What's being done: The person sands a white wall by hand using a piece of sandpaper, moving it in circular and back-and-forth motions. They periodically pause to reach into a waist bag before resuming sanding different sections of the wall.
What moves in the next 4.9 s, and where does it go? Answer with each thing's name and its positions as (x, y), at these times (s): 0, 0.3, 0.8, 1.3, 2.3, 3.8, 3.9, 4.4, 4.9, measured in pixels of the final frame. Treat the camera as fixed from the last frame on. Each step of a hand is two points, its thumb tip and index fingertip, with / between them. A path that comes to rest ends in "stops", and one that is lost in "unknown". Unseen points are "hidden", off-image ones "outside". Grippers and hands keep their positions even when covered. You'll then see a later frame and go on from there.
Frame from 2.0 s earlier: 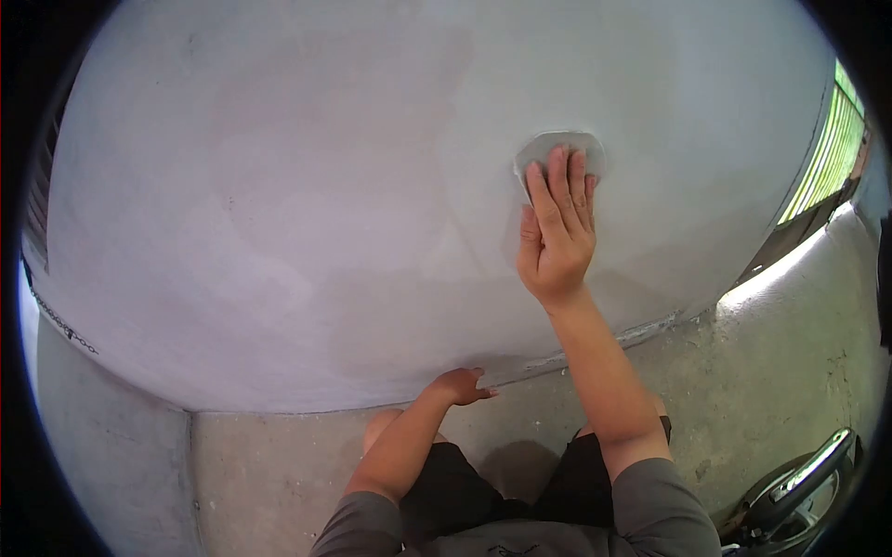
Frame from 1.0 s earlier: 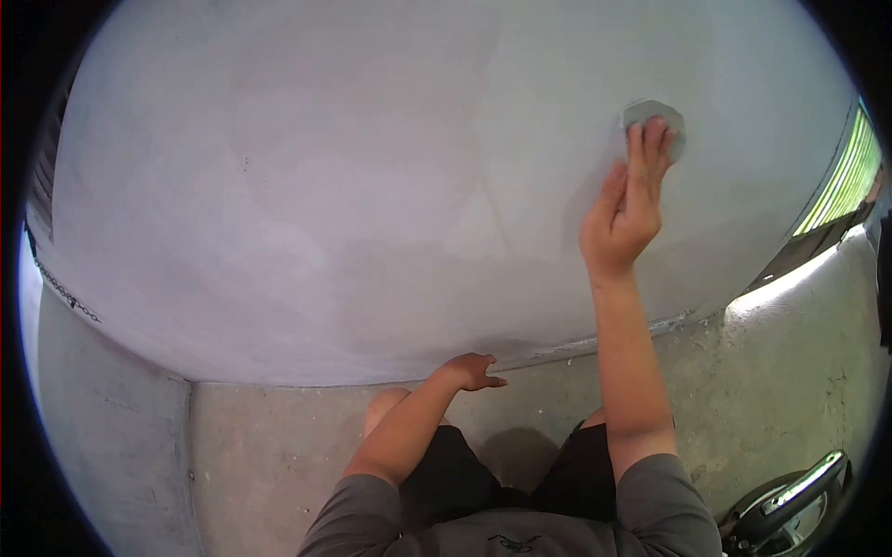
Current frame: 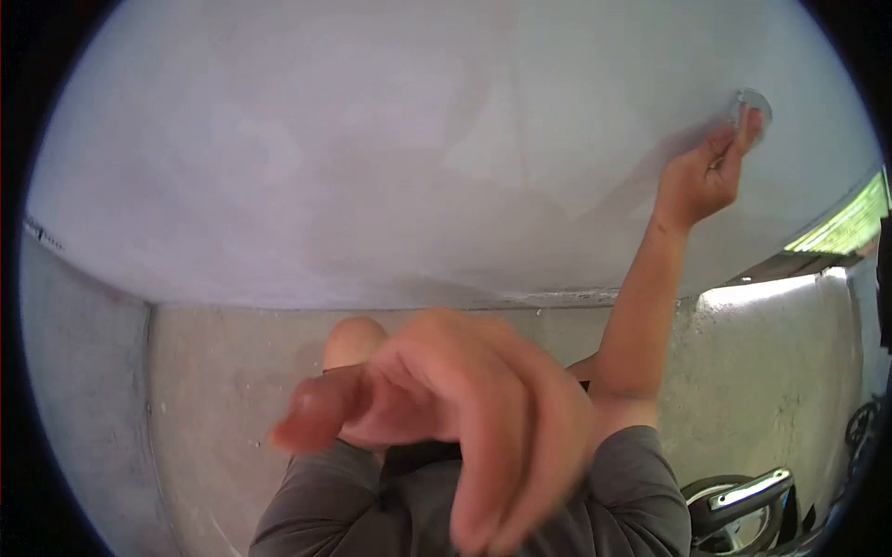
gray sandpaper piece: (750, 113) (719, 91) (707, 90) (691, 84) (657, 80) (729, 98) (740, 110) (778, 157) (683, 88)
left hand: (271, 413)/(507, 526) (486, 313)/(478, 299) (476, 323)/(469, 319) (472, 320)/(466, 313) (456, 330)/(454, 323) (465, 329)/(454, 322) (465, 331)/(456, 325) (460, 333)/(454, 323) (468, 331)/(460, 311)
right hand: (717, 123)/(735, 98) (692, 114)/(710, 81) (662, 109)/(682, 76) (662, 116)/(676, 80) (615, 112)/(631, 70) (695, 116)/(715, 87) unknown

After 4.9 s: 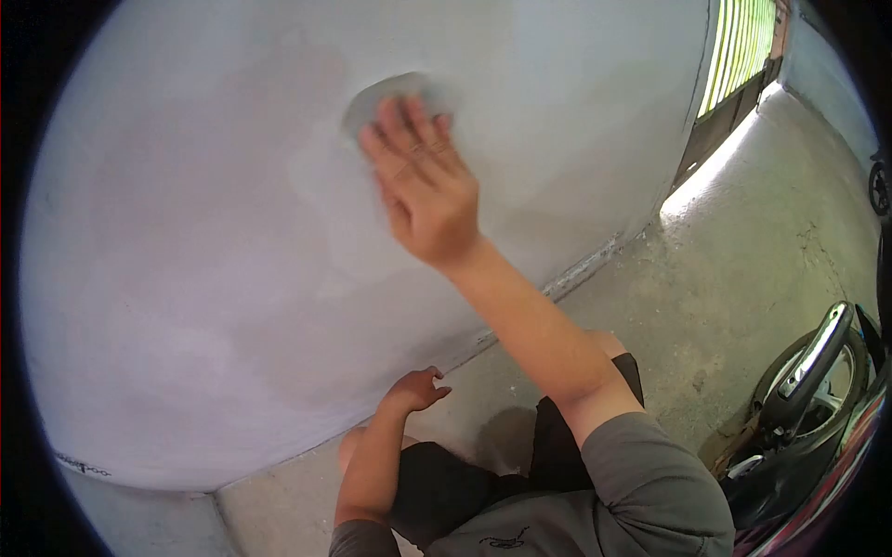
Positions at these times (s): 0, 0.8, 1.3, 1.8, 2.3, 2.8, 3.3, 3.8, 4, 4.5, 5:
gray sandpaper piece: (396, 111) (507, 67) (405, 101) (475, 85) (470, 91) (556, 77) (432, 86) (331, 181) (352, 150) (582, 76) (392, 108)
right hand: (384, 168)/(369, 126) (482, 102)/(491, 63) (390, 147)/(376, 113) (456, 117)/(459, 78) (450, 119)/(444, 84) (530, 89)/(544, 59) (416, 131)/(404, 96) (340, 221)/(314, 192) (356, 200)/(329, 169) (562, 95)/(575, 70) (388, 163)/(365, 126)

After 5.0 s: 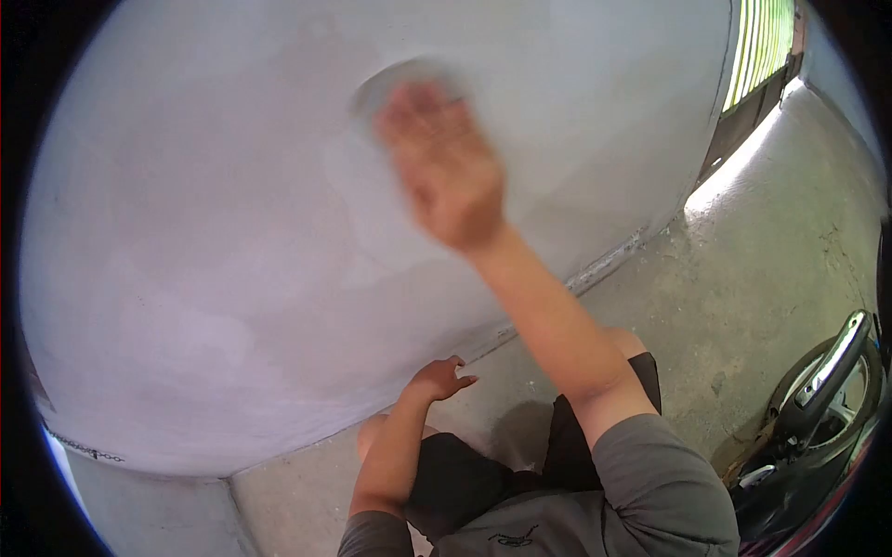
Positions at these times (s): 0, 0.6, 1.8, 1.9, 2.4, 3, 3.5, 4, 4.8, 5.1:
gray sandpaper piece: (408, 97) (447, 79) (421, 93) (542, 44) (401, 112) (646, 107) (607, 76) (596, 70) (586, 90) (345, 213)
right hand: (405, 154)/(381, 117) (430, 136)/(418, 91) (417, 144)/(395, 108) (525, 84)/(530, 44) (397, 174)/(375, 137) (637, 106)/(638, 93) (583, 85)/(591, 61) (568, 84)/(575, 60) (559, 116)/(576, 83) (353, 255)/(320, 237)

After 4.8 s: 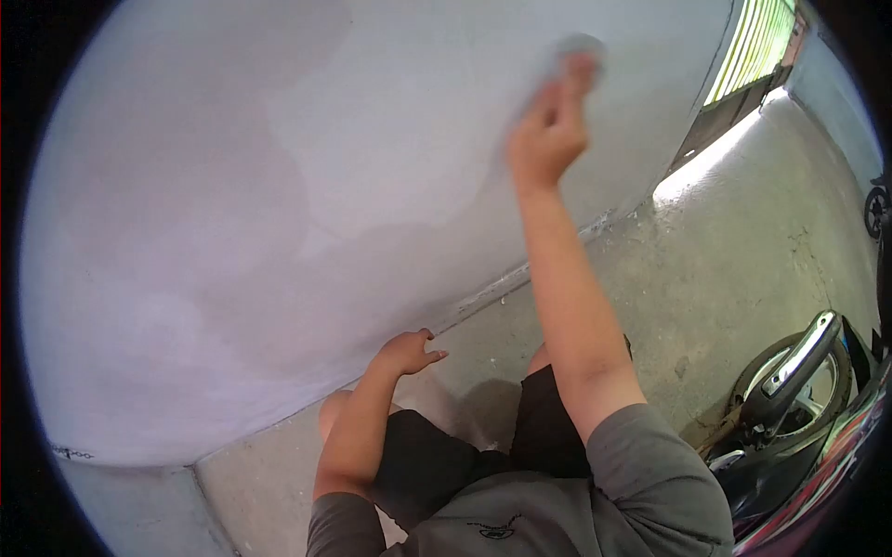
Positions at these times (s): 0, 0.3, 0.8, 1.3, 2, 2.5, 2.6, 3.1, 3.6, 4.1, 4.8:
gray sandpaper piece: (578, 60) (307, 169) (570, 32) (277, 151) (342, 122) (403, 52) (516, 22) (449, 50) (571, 38) (361, 90) (568, 23)
right hand: (546, 83)/(568, 53) (313, 216)/(277, 195) (540, 58)/(557, 27) (298, 198)/(261, 173) (341, 176)/(317, 140) (401, 103)/(382, 61) (500, 61)/(507, 23) (430, 102)/(428, 57) (552, 62)/(566, 34) (354, 156)/(333, 116) (536, 44)/(547, 10)

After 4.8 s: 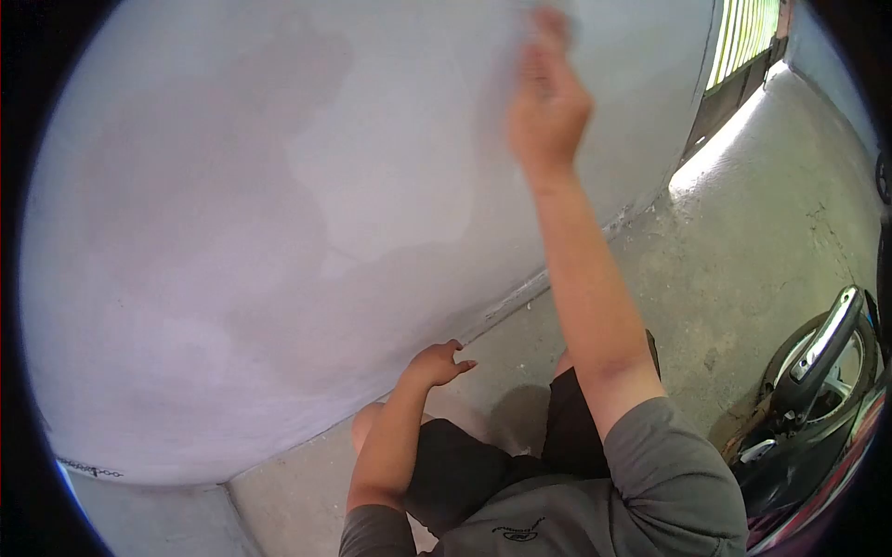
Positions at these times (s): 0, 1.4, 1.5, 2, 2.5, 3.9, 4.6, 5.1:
gray sandpaper piece: (551, 26) (606, 56) (605, 63) (314, 185) (485, 52) (615, 67) (375, 116) (631, 116)
right hand: (523, 51)/(529, 16) (599, 71)/(602, 59) (583, 72)/(588, 59) (331, 229)/(299, 206) (467, 95)/(472, 53) (598, 82)/(606, 62) (378, 164)/(359, 135) (624, 119)/(625, 111)

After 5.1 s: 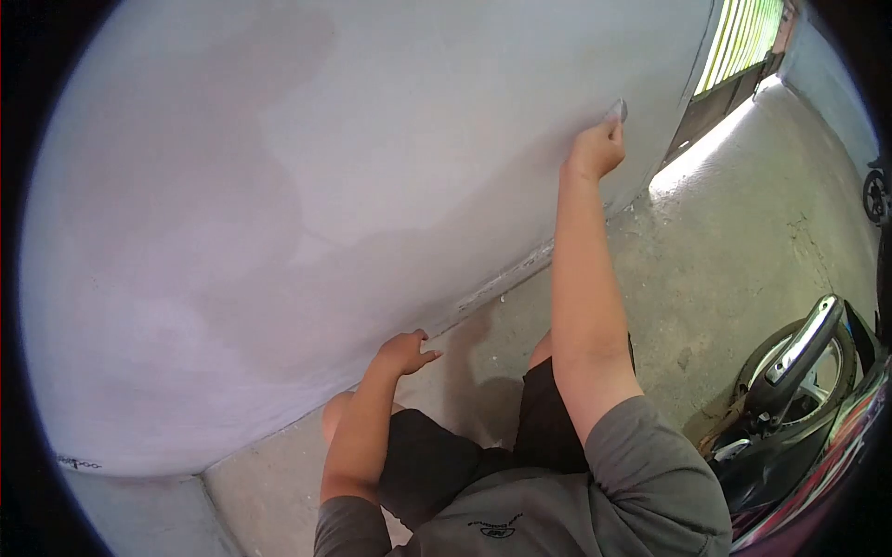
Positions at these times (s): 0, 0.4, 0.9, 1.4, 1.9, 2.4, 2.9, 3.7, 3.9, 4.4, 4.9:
gray sandpaper piece: (616, 114) (410, 61) (625, 111) (468, 42) (602, 65) (606, 38) outside (584, 1) (369, 56) (631, 29) (564, 40)
right hand: (608, 117)/(610, 109) (397, 114)/(384, 76) (616, 113)/(618, 106) (449, 91)/(450, 51) (583, 76)/(587, 63) (583, 46)/(586, 31) (524, 22)/outside (561, 21)/outside (367, 117)/(339, 78) (657, 42)/(650, 33) (565, 51)/(565, 27)

